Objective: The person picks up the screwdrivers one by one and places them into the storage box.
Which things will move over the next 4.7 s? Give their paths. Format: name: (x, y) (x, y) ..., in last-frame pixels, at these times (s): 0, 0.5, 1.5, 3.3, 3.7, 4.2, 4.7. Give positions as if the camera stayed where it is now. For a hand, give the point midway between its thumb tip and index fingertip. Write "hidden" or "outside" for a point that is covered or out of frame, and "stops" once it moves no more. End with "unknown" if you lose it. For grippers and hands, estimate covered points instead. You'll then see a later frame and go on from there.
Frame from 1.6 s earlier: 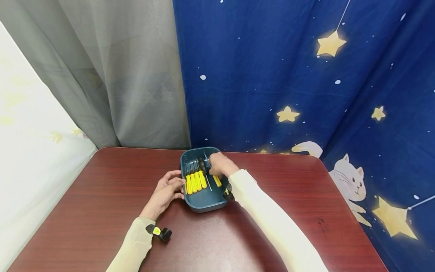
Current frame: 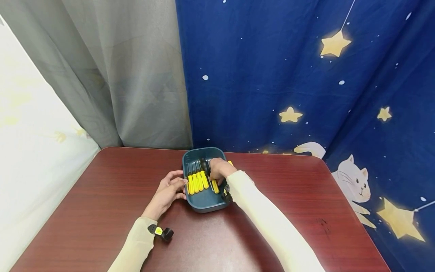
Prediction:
yellow-handled screwdriver: (230, 164) (230, 164) (230, 164) (230, 164) (230, 164) (237, 175) (237, 174)
right hand: (208, 178) (206, 178) (200, 162) (226, 155) (228, 158) (228, 164) (229, 166)

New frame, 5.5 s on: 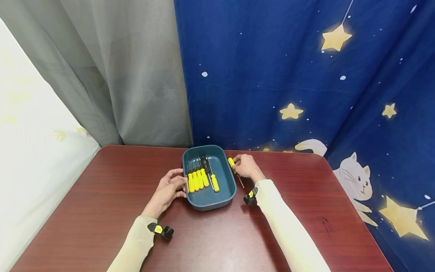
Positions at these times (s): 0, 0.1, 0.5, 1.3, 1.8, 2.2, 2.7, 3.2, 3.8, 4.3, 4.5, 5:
yellow-handled screwdriver: (235, 170) (235, 170) (233, 168) (234, 161) (232, 157) (228, 157) (225, 157) (222, 158) (217, 159) hidden hidden hidden
right hand: (230, 165) (229, 164) (228, 163) (229, 154) (226, 150) (223, 150) (219, 150) (216, 151) (211, 157) (208, 162) stops

